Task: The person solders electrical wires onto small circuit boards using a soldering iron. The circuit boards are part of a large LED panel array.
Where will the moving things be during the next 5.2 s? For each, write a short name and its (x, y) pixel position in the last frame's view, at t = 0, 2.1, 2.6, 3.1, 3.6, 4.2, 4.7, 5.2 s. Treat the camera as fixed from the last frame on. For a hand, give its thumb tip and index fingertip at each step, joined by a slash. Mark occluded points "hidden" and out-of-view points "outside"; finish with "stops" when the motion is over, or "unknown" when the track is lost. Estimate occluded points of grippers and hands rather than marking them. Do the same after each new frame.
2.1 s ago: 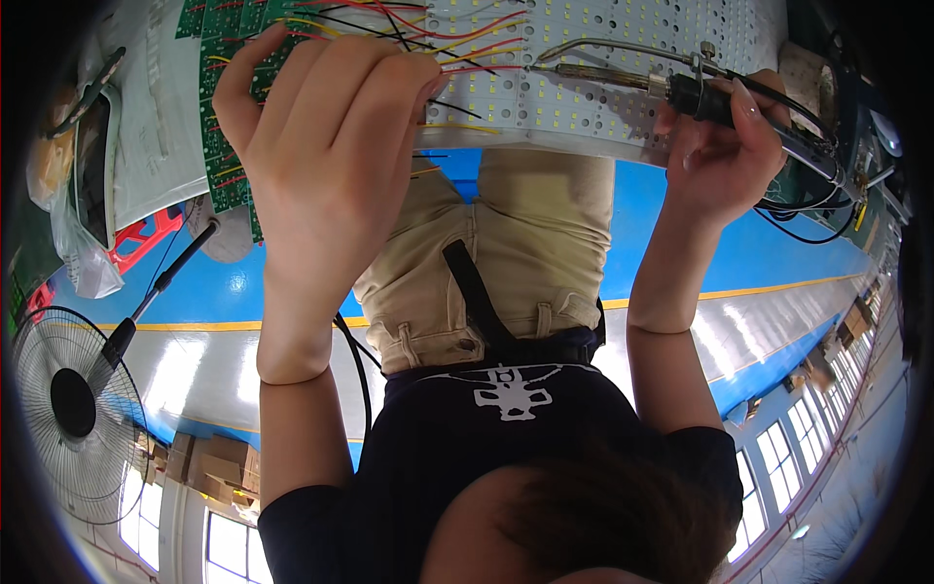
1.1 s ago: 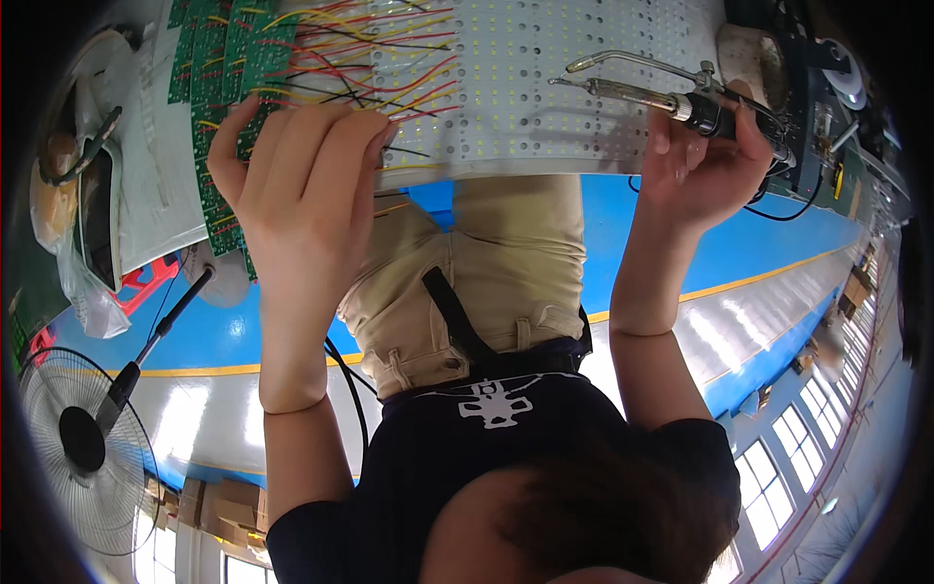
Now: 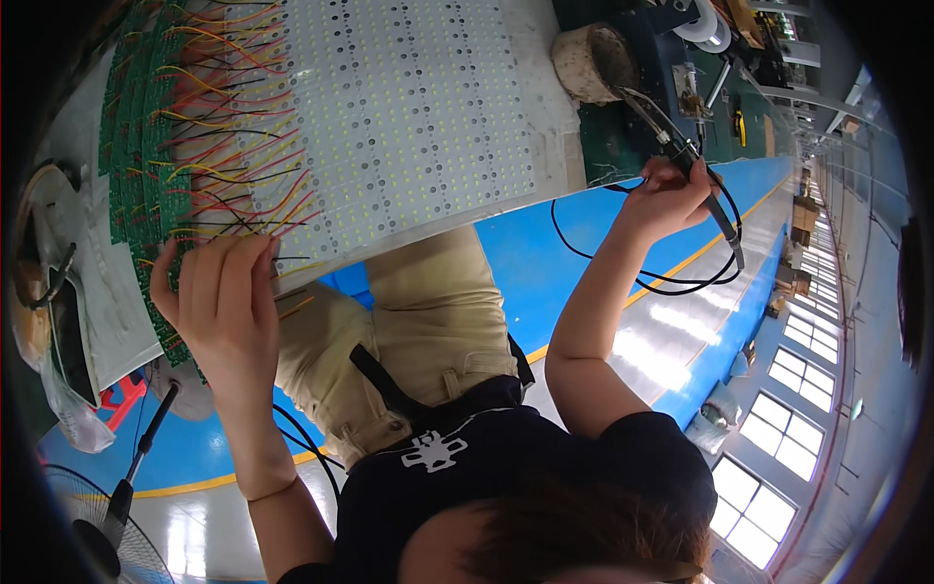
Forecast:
soldering iron with solder feed tube: (682, 156) (470, 166) (472, 168) (474, 166) (490, 151) stops
yellow wire: (309, 263) (309, 263) (309, 263) (309, 263) (309, 263) (309, 263) (309, 263) (265, 259)
left hand: (265, 246)/(260, 241) (272, 245)/(267, 241) (270, 244)/(265, 240) (268, 245)/(266, 241) (220, 285)/(217, 277) (169, 322)/(158, 309) (214, 310)/(208, 297) (220, 296)/(214, 287)
right hand: (706, 164)/(694, 172) (469, 158)/(480, 138) (477, 157)/(484, 140) (496, 147)/(495, 140) (511, 140)/(503, 125) (527, 132)/(501, 131) (520, 134)/(491, 131) (497, 137)/(488, 121)

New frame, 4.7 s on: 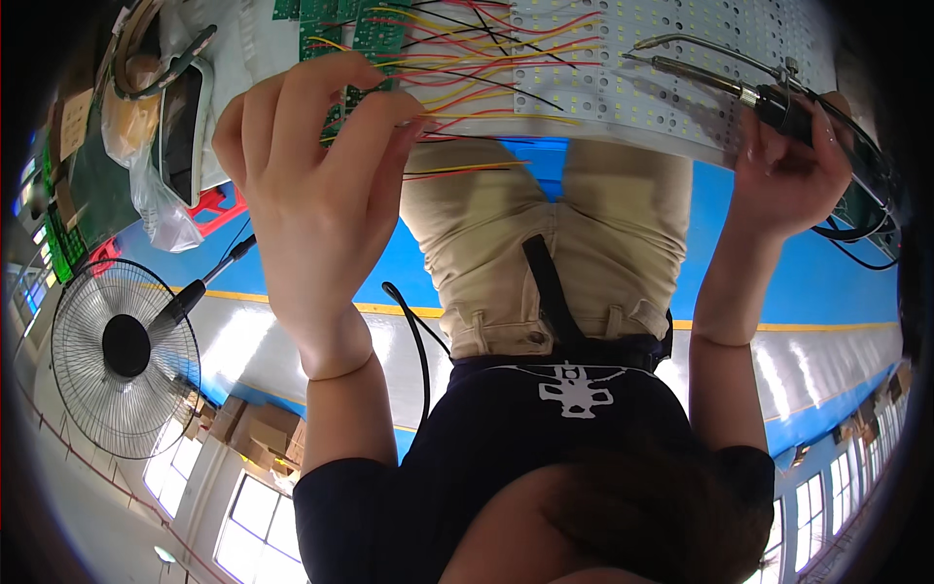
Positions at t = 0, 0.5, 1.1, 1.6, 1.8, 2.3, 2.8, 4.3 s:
soldering iron with solder feed tube: (784, 112) (778, 113) (768, 107) (762, 107) stops
yellow wire: (522, 117) (495, 94) (529, 86) (555, 70) (561, 76) (563, 74) stops
left hand: (402, 127)/(404, 106) (416, 113)/(418, 96) (474, 94)/(483, 85) (488, 86)/(508, 73) (500, 87)/(517, 76) (507, 88)/(521, 79) (504, 91)/(530, 78) (506, 91)/(542, 78)
right hand: (815, 123)/(790, 101) (790, 110)/(786, 89) (814, 120)/(797, 109) (808, 122)/(792, 110) (807, 122)/(789, 110) (800, 120)/(779, 104) (772, 98)/(773, 92) (766, 107)/(790, 88)

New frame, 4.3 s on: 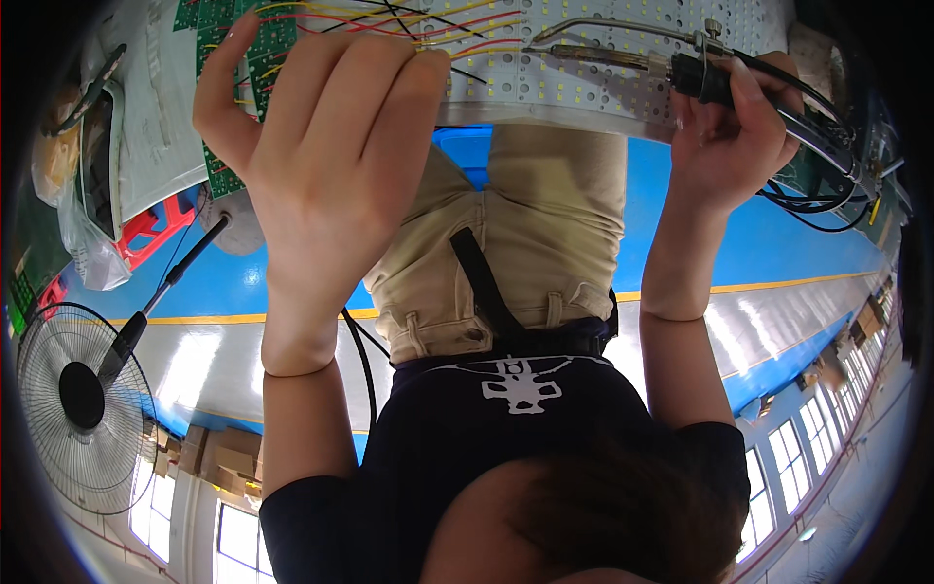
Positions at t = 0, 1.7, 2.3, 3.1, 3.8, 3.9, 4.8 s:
soldering iron with solder feed tube: (700, 79) (703, 82) (703, 83) (705, 85) (725, 85) (721, 79) (709, 76)
red wire: (383, 134) (383, 134) (383, 134) (383, 134) (383, 134) (383, 134) (442, 116)
left hand: (413, 79)/(453, 60) (415, 81)/(453, 61) (413, 84)/(452, 60) (412, 84)/(451, 60) (280, 163)/(275, 141) (298, 169)/(293, 146) (379, 122)/(374, 108)
right hand: (708, 77)/(736, 58) (711, 72)/(731, 65) (732, 72)/(736, 86) (730, 74)/(733, 82) (759, 85)/(737, 66) (754, 82)/(735, 67) (755, 85)/(743, 80)

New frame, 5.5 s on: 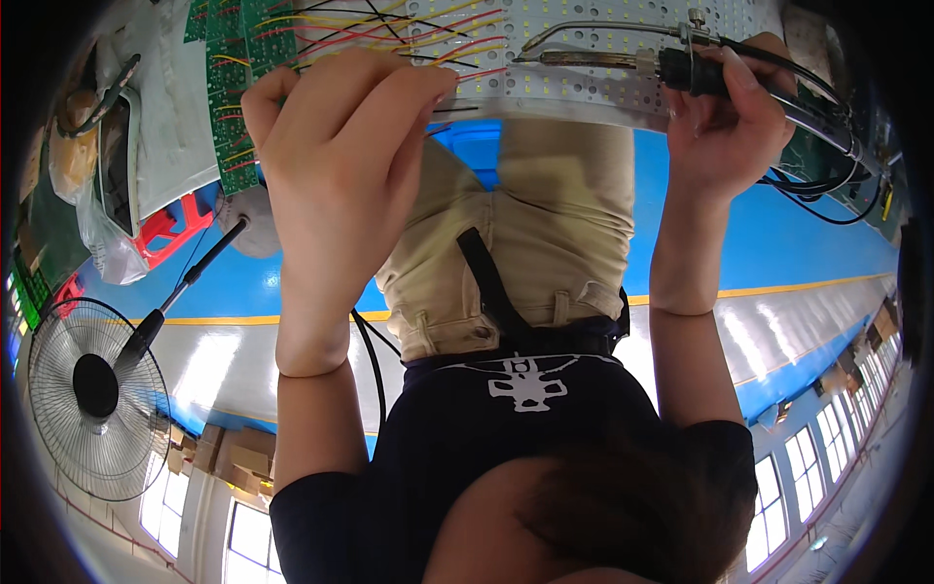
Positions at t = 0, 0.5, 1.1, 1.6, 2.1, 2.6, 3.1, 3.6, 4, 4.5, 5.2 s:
soldering iron with solder feed tube: (690, 70) (692, 72) (694, 71) (692, 74) (691, 78) (688, 76) (694, 77) (694, 76) (695, 76) (705, 71) (713, 64)
right hand: (688, 65)/(711, 45) (673, 74)/(694, 41) (674, 68)/(698, 42) (688, 65)/(705, 49) (719, 63)/(710, 60) (725, 62)/(716, 66) (726, 62)/(721, 65) (730, 63)/(725, 61) (734, 65)/(724, 66) (744, 67)/(739, 67) (754, 76)/(744, 52)

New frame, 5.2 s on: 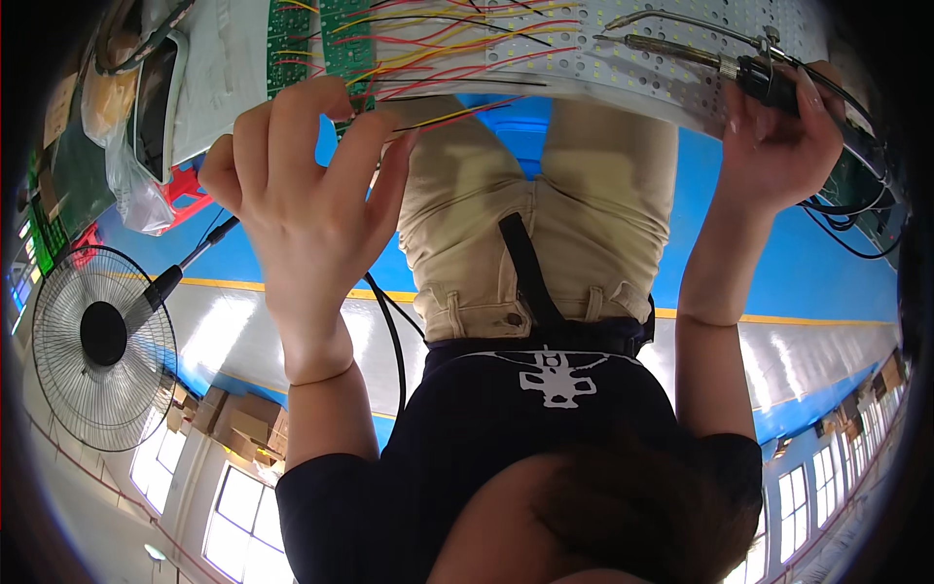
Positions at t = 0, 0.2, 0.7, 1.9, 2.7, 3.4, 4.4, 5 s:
soldering iron with solder feed tube: (766, 83) (763, 84) (762, 82) (752, 80) (752, 79) (752, 79) (745, 83) (738, 87)
yellow wire: (452, 115) (452, 115) (452, 115) (488, 110) (513, 112) (521, 82) (548, 65) (549, 67)
narrow green circuit board: (355, 88) (354, 86) (354, 75) (346, 37) stops
left hand: (389, 140)/(390, 122) (370, 149)/(364, 138) (360, 150)/(369, 146) (434, 130)/(430, 118) (441, 134)/(439, 125) (474, 104)/(468, 100) (499, 82)/(509, 88) (498, 81)/(506, 88)
right hand: (803, 101)/(796, 77) (815, 100)/(794, 74) (809, 99)/(790, 84) (803, 97)/(778, 76) (800, 94)/(772, 74) (801, 92)/(775, 77) (791, 86)/(781, 83) (768, 80)/(753, 70)

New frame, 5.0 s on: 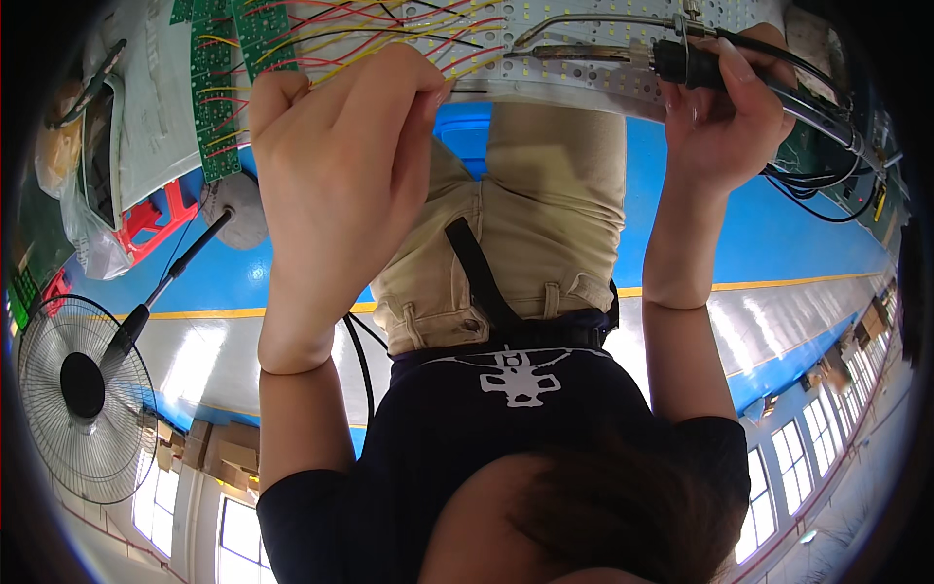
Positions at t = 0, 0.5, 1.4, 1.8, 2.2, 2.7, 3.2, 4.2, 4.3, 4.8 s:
soldering iron with solder feed tube: (684, 64) (687, 65) (690, 65) (692, 65) (704, 73) (714, 54) (712, 45) (716, 60) (697, 112) (669, 140)
red wire: hidden hidden hidden hidden hidden hidden hidden (456, 109) (451, 102) (473, 81)
left hand: (423, 88)/(430, 95) (421, 88)/(431, 96) (424, 86)/(433, 96) (419, 87)/(430, 96) (429, 88)/(435, 96) (426, 123)/(420, 109) (358, 143)/(368, 120) (418, 146)/(413, 114) (418, 144)/(403, 125) (418, 118)/(413, 111)
right hand: (718, 54)/(700, 45) (698, 57)/(708, 42) (740, 62)/(714, 51) (748, 64)/(720, 53) (756, 72)/(736, 61) (764, 55)/(741, 51) (752, 45)/(744, 64) (766, 73)/(746, 75) (734, 124)/(728, 116) (695, 152)/(699, 148)

